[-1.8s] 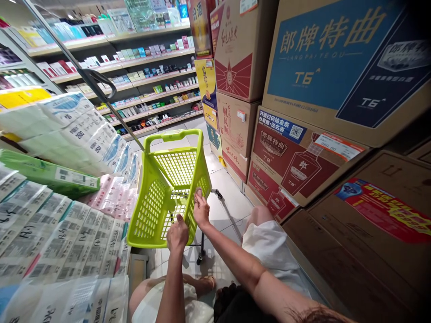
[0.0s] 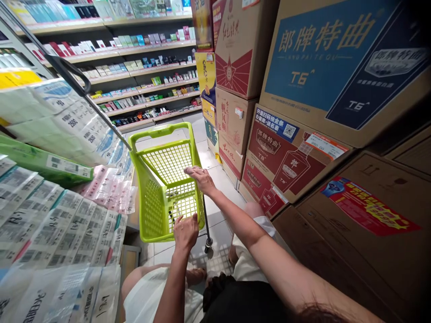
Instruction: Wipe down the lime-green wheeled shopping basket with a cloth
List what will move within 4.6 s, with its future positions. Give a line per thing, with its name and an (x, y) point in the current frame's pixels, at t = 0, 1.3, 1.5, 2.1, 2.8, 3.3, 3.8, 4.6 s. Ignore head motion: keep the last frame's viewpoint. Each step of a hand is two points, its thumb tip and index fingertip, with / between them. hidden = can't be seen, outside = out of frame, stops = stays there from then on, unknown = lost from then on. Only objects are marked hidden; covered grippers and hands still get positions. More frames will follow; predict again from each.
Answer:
lime-green wheeled shopping basket: (167, 186) (161, 183) (160, 182) (158, 180) stops
small pinkish cloth: (189, 170) (200, 199) (196, 186) (196, 189) (199, 198) (198, 190) (200, 192) (204, 196)
left hand: (193, 215)/(196, 228) (186, 212)/(190, 218) (185, 212)/(188, 218) (185, 210)/(188, 217) (188, 215)/(185, 223) (189, 210)/(189, 216) (191, 206)/(190, 213) (185, 216)/(183, 221)
right hand: (196, 178)/(185, 173) (203, 206)/(196, 200) (199, 200)/(193, 190) (198, 202)/(193, 195) (201, 207)/(195, 197) (202, 200)/(194, 192) unknown

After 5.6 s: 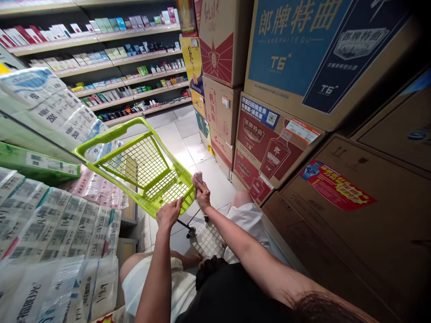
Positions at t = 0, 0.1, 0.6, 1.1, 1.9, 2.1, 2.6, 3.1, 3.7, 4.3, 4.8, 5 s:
lime-green wheeled shopping basket: (145, 174) (144, 173) (142, 174) (140, 172) (142, 174) (143, 174) (143, 174) (143, 177) (139, 181) (139, 186) (136, 185) (134, 186)
small pinkish cloth: (197, 180) (199, 179) (199, 184) (193, 180) (205, 179) (206, 170) (207, 169) (211, 181) (209, 176) (208, 169) (205, 173) (205, 175)
left hand: (182, 197)/(180, 206) (182, 197)/(180, 206) (184, 196)/(182, 203) (184, 195)/(184, 200) (185, 197)/(183, 212) (188, 196)/(187, 211) (195, 196)/(192, 207) (199, 195)/(196, 203) (194, 191)/(190, 201) (186, 190)/(183, 202) stops
right hand: (198, 188)/(193, 180) (199, 190)/(195, 183) (199, 187)/(196, 180) (194, 189)/(186, 182) (203, 185)/(200, 178) (206, 180)/(203, 172) (208, 182)/(205, 172) (208, 183)/(204, 179) (208, 181)/(205, 178) (208, 180)/(204, 170) (206, 186)/(202, 174) (205, 189)/(200, 178)

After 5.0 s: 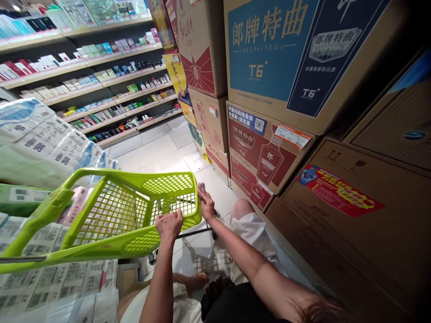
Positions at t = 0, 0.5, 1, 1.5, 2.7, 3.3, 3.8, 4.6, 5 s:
lime-green wheeled shopping basket: (125, 214) (122, 219) (119, 224) (115, 229) (114, 226) (115, 226) (117, 224) stops
small pinkish cloth: (201, 189) (200, 194) (192, 203) (183, 182) (181, 180) (190, 181) (193, 186) (196, 195) (197, 198)
left hand: (179, 209)/(179, 222) (178, 209)/(179, 220) (178, 210)/(180, 220) (177, 210)/(181, 220) (176, 208)/(182, 217) (176, 208)/(179, 218) (175, 205)/(177, 216) stops
right hand: (203, 204)/(197, 193) (202, 204)/(197, 196) (199, 207)/(191, 197) (184, 181)/(181, 182) (182, 178)/(180, 177) (192, 179)/(190, 182) (194, 187)/(194, 188) (197, 195)/(195, 193) (200, 198)/(197, 194)

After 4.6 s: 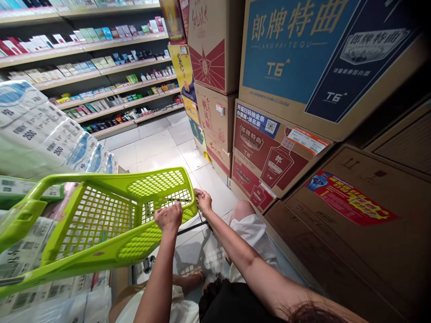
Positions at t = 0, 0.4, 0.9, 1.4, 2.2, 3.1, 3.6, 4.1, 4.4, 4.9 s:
lime-green wheeled shopping basket: (118, 219) (117, 221) (117, 221) (117, 221) (111, 221) (117, 220) (115, 220) (124, 220) (128, 220) (128, 218)
small pinkish cloth: (197, 194) (198, 196) (196, 188) (195, 213) (189, 184) (197, 188) (206, 194) (220, 180) (209, 185) (216, 183)
left hand: (176, 201)/(176, 212) (175, 200)/(177, 211) (176, 201)/(177, 212) (176, 200)/(176, 210) (176, 202)/(178, 211) (167, 213)/(158, 217) (171, 209)/(162, 215) (181, 203)/(175, 210) (186, 202)/(179, 208) (182, 206)/(175, 210)
right hand: (199, 194)/(196, 191) (201, 197)/(198, 192) (199, 194)/(195, 189) (197, 208)/(197, 206) (192, 190)/(183, 189) (196, 200)/(187, 195) (207, 189)/(209, 188) (220, 176)/(223, 173) (208, 191)/(201, 183) (207, 190)/(198, 187)

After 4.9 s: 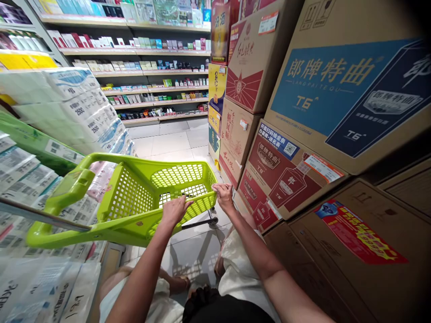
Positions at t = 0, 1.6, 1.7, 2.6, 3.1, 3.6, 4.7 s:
lime-green wheeled shopping basket: (143, 199) (153, 194) (153, 193) (152, 196) (150, 197) (150, 195) (147, 198)
small pinkish cloth: (225, 188) hidden (218, 198) (219, 191) (225, 195) (216, 197) (213, 183)
left hand: (190, 201)/(182, 204) (194, 198)/(184, 203) (194, 198)/(184, 203) (192, 197)/(183, 204) (192, 196)/(182, 203) (191, 195)/(181, 201) (192, 190)/(183, 198)

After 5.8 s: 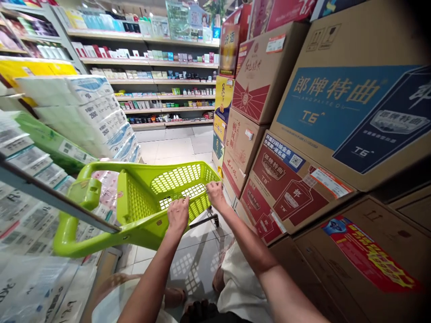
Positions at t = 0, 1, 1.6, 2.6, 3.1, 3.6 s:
lime-green wheeled shopping basket: (152, 201) (145, 206) (140, 212) (154, 201) (156, 200) (156, 195)
small pinkish cloth: (215, 185) (197, 195) (174, 205) (202, 198) (218, 194) hidden
left hand: (183, 207)/(189, 198) (156, 222)/(163, 213) (104, 235)/(95, 222) (164, 209)/(162, 213) (179, 205)/(175, 211) (184, 201)/(182, 206)
right hand: (209, 190)/(203, 191) (196, 198)/(192, 195) (167, 211)/(164, 211) (203, 206)/(203, 196) (215, 198)/(218, 190) unknown

